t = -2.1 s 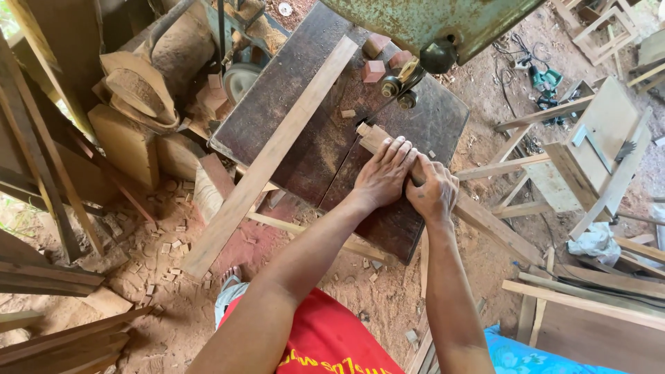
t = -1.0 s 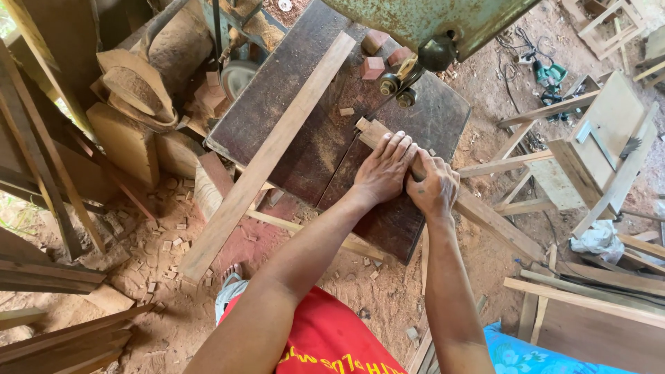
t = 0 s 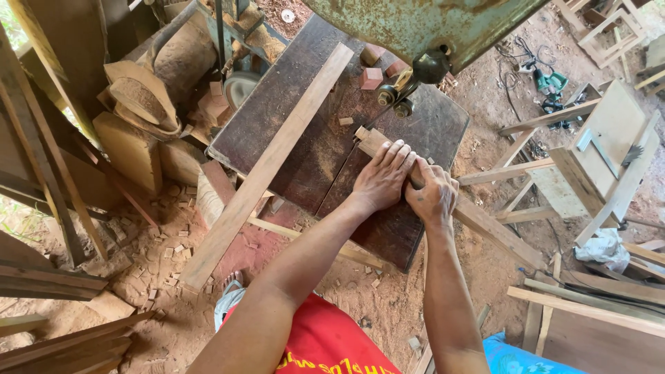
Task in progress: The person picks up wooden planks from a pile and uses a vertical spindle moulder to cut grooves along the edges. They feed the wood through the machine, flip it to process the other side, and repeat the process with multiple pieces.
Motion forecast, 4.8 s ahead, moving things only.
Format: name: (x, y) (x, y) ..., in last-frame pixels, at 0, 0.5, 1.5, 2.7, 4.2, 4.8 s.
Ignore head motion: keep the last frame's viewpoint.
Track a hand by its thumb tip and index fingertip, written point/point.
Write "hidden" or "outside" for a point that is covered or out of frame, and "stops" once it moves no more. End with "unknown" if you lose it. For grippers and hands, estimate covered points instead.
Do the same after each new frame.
left hand: (404, 174)/(412, 150) (403, 172)/(411, 148) (406, 171)/(412, 146) (396, 294)/(394, 264) (416, 199)/(417, 168) (415, 191)/(419, 162)
right hand: (408, 179)/(419, 156) (407, 178)/(418, 155) (409, 175)/(419, 153) (441, 206)/(455, 200) (420, 210)/(447, 194) (422, 202)/(445, 188)

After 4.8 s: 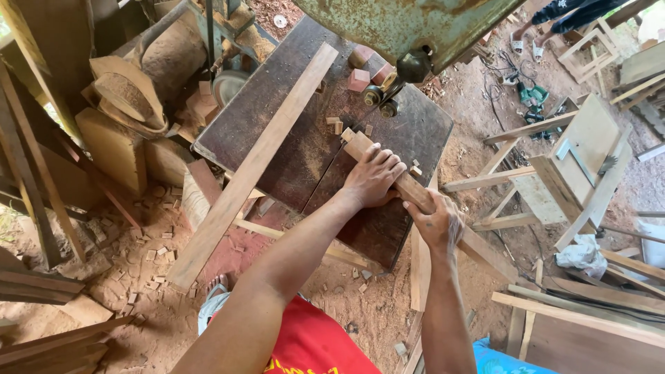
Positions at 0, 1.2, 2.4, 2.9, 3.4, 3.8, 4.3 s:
wooden plank with tenon ends: (430, 206) (430, 202) (430, 201) (410, 249) (358, 241) (316, 201) (303, 197)
long light wooden plank: (253, 165) (253, 165) (253, 165) (253, 165) (274, 182) (292, 193) (282, 191)
left hand: (398, 193)/(402, 164) (398, 189)/(402, 160) (400, 187)/(403, 159) (350, 267)/(355, 221) (260, 272)/(248, 249) (294, 273)/(302, 264) (265, 248)/(290, 244)
right hand: (406, 203)/(428, 190) (405, 201)/(429, 188) (405, 200)/(430, 186) (392, 255)/(415, 232) (346, 219)/(344, 204) (311, 159)/(324, 148) (312, 293)/(320, 262)

